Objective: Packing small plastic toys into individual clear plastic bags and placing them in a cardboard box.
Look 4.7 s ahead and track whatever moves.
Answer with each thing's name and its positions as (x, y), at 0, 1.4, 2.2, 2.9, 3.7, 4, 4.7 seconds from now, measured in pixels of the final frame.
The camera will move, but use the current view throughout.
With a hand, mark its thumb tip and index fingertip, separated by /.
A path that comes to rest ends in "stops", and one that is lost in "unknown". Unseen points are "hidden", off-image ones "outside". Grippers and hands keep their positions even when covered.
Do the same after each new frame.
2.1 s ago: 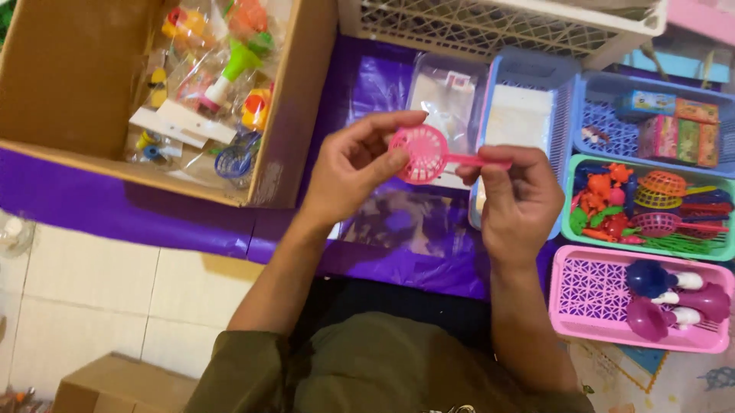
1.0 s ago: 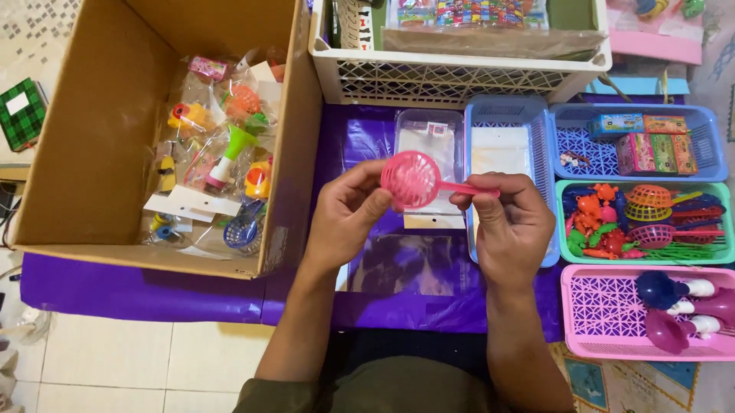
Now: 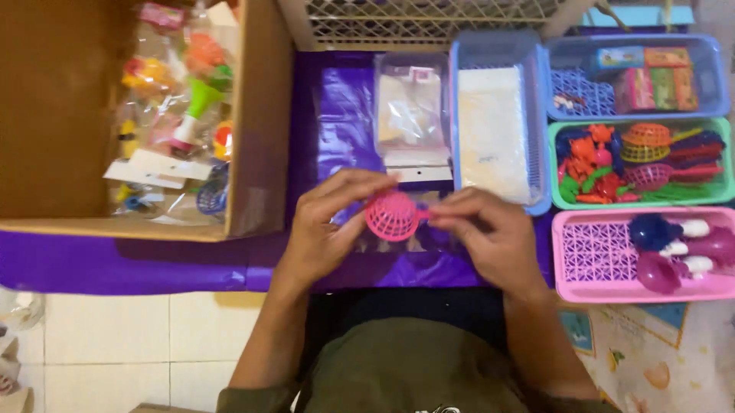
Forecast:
pink toy strainer scoop: (395, 216) (440, 245) (427, 239) (430, 234) (416, 231) (408, 229) (413, 249)
clear plastic bag with white header: (411, 241) (368, 219) (362, 209) (362, 209) (367, 217) (375, 212) (363, 214)
left hand: (383, 206)/(393, 171) (391, 230)/(391, 226) (390, 228)/(397, 210) (397, 230)/(398, 226) (392, 230)/(396, 224) (395, 231)/(398, 224) (411, 252)/(414, 230)
right hand: (439, 210)/(436, 204) (473, 243)/(469, 241) (459, 241)/(451, 237) (464, 239)/(455, 235) (448, 236)/(443, 233) (441, 238)/(437, 234) (414, 246)/(424, 247)

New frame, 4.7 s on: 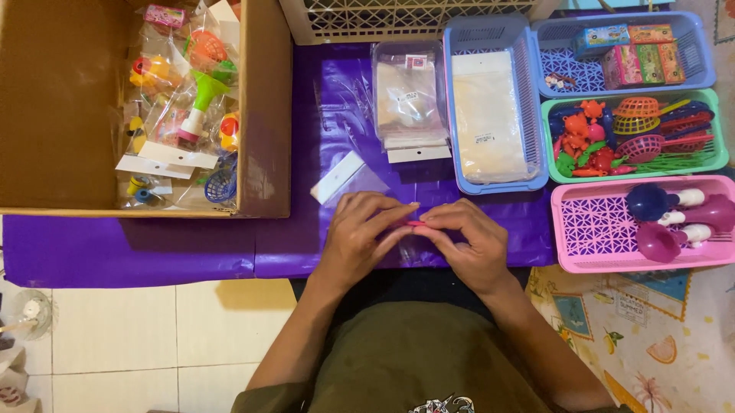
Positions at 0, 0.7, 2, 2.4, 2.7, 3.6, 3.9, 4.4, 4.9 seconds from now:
pink toy strainer scoop: (415, 225) (411, 231) (395, 226) (419, 213) (435, 193) (451, 229) (440, 226) (431, 218) (428, 220)
clear plastic bag with white header: (365, 193) (367, 202) (408, 213) (437, 226) (432, 214) (439, 231) (432, 227) stops
left hand: (413, 230)/(415, 207) (409, 232)/(412, 214) (402, 240)/(393, 189) (417, 237)/(417, 212) (428, 229)/(420, 209) (429, 221)/(453, 210) (436, 265)/(446, 218) (434, 234)/(440, 201) (433, 226)/(441, 201)
right hand: (415, 223)/(425, 223) (417, 230)/(420, 222) (425, 212)/(419, 204) (460, 191)/(454, 189) (458, 163)/(447, 162) (695, 174)/(690, 161) (691, 167)/(702, 163) outside outside

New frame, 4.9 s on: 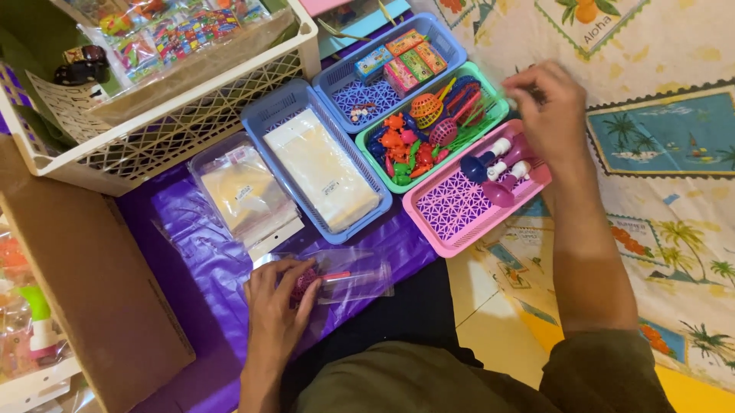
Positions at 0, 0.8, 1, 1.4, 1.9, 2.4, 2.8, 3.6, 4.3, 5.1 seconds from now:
pink toy strainer scoop: (308, 285) (287, 285) (287, 285) (287, 285) (287, 285) (287, 285) (287, 285) (312, 293) (319, 284) (301, 287)
clear plastic bag with white header: (328, 276) (328, 275) (328, 275) (328, 275) (328, 275) (328, 275) (328, 275) (327, 276) (322, 274) (308, 283)
thin green plastic toy stick: (487, 99) (462, 143) (403, 187) (350, 210) (438, 169) (511, 174) (518, 179) (375, 256) (361, 258) (343, 267)
thin green plastic toy stick: hidden hidden hidden (348, 221) (341, 210) (454, 121) (472, 128) hidden hidden hidden
left hand: (319, 283)/(312, 260) (377, 241)/(370, 218) (385, 213)/(359, 168) (334, 228)/(323, 218) (331, 215)/(324, 210) (442, 127)/(443, 118) (475, 130)/(483, 120) (344, 278)/(335, 256) (337, 284)/(333, 283) (322, 291)/(322, 288)
right hand: (510, 83)/(508, 82) (489, 136)/(487, 137) (436, 170)/(444, 172) (381, 202)/(383, 204) (467, 172)/(475, 175) (544, 184)/(552, 182) (546, 190)/(554, 186) (399, 252)/(397, 250) (384, 259)/(389, 252) (365, 260)/(357, 252)

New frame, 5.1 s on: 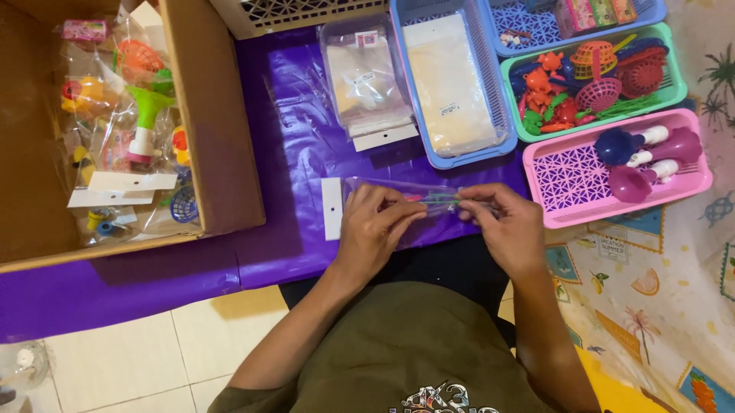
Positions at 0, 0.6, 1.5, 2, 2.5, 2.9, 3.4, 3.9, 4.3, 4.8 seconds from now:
pink toy strainer scoop: (411, 198) (395, 203) (371, 211) (371, 225) (372, 222) (359, 218) (371, 212) (364, 212) stops
clear plastic bag with white header: (396, 204) (391, 205) (387, 202) (386, 217) (390, 221) (376, 214) (406, 204) (395, 200) stops
thin green plastic toy stick: (440, 201) (431, 214) (400, 214) (376, 215) (382, 216) (376, 210) (402, 197) (400, 204) (400, 204) hidden
small orange toy animal: hidden hidden hidden hidden hidden hidden (565, 62) (550, 65) (513, 172) (456, 250)
left hand: (420, 213)/(422, 210) (424, 220)/(422, 214) (392, 266)/(363, 160) (380, 257)/(378, 190) (380, 253)/(373, 200) (363, 243)/(362, 189) (381, 223)/(371, 168) (361, 201)/(361, 173) (404, 225)/(396, 193) (447, 258)/(446, 236)
right hand: (465, 203)/(461, 191) (439, 214)/(435, 209) (411, 212)/(405, 211) (406, 229)/(395, 226) (433, 208)/(449, 169) (436, 207)/(438, 190) (550, 99)/(553, 84) (546, 75)/(552, 60) (499, 177)/(514, 153) (450, 261)/(461, 229)

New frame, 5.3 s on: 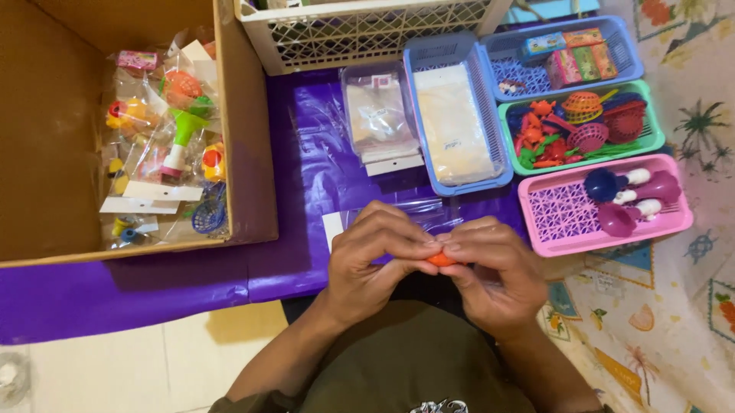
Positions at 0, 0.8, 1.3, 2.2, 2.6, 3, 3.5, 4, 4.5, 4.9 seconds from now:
small orange toy animal: (441, 258) (419, 271) (422, 266) (413, 255) (418, 253) (411, 248) (412, 245) (414, 242) (416, 247) (446, 210)
left hand: (439, 263)/(436, 252) (424, 284)/(423, 253) (431, 283)/(425, 257) (421, 275)/(416, 241) (411, 266)/(407, 237) (404, 259)/(404, 235) (405, 253)/(403, 232) (407, 251)/(404, 232) (409, 252)/(406, 237) (413, 233)/(413, 203)
right hand: (440, 267)/(448, 252) (443, 270)/(426, 258) (436, 273)/(438, 258) (422, 269)/(431, 248) (429, 260)/(433, 239) (423, 255)/(426, 234) (419, 261)/(427, 234) (416, 245)/(424, 232) (421, 251)/(422, 233) (446, 219)/(455, 205)

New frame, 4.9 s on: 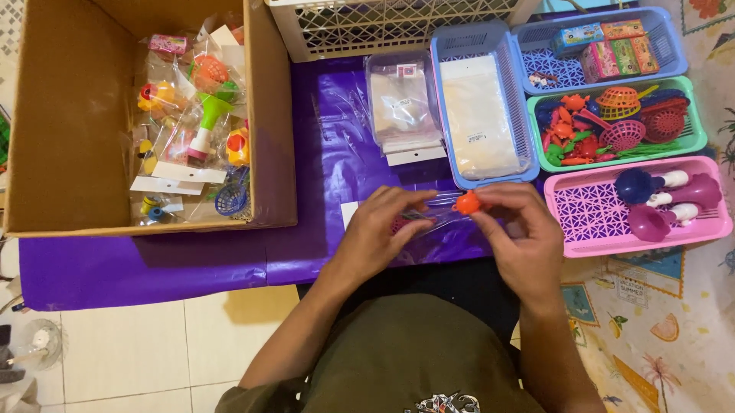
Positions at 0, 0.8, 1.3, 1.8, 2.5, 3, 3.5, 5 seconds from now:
pink toy strainer scoop: (400, 226) (398, 223) (376, 219) (406, 238) (403, 220) (385, 233) (398, 232) (398, 232)
clear plastic bag with white header: (418, 226) (410, 228) (395, 212) (408, 227) (413, 207) (412, 225) (422, 231) (422, 231)
thin green plastic toy stick: hidden hidden (402, 210) (400, 205) (398, 197) (401, 219) (416, 218) (416, 218)
small orange toy animal: (467, 203) (427, 212) (425, 199) (402, 214) (396, 212) (406, 232) (416, 229) (416, 229)
left hand: (432, 225)/(434, 194) (426, 216)/(428, 207) (402, 217)/(398, 191) (404, 245)/(392, 176) (406, 241)/(397, 215) (382, 246)/(390, 219) (388, 220)/(391, 194) (399, 222)/(402, 207)
right hand: (467, 213)/(477, 198) (445, 210)/(440, 208) (441, 208)/(436, 206) (424, 206)/(419, 201) (492, 190)/(502, 171) (467, 215)/(465, 198) (520, 199)/(512, 185) (544, 118)/(548, 115)

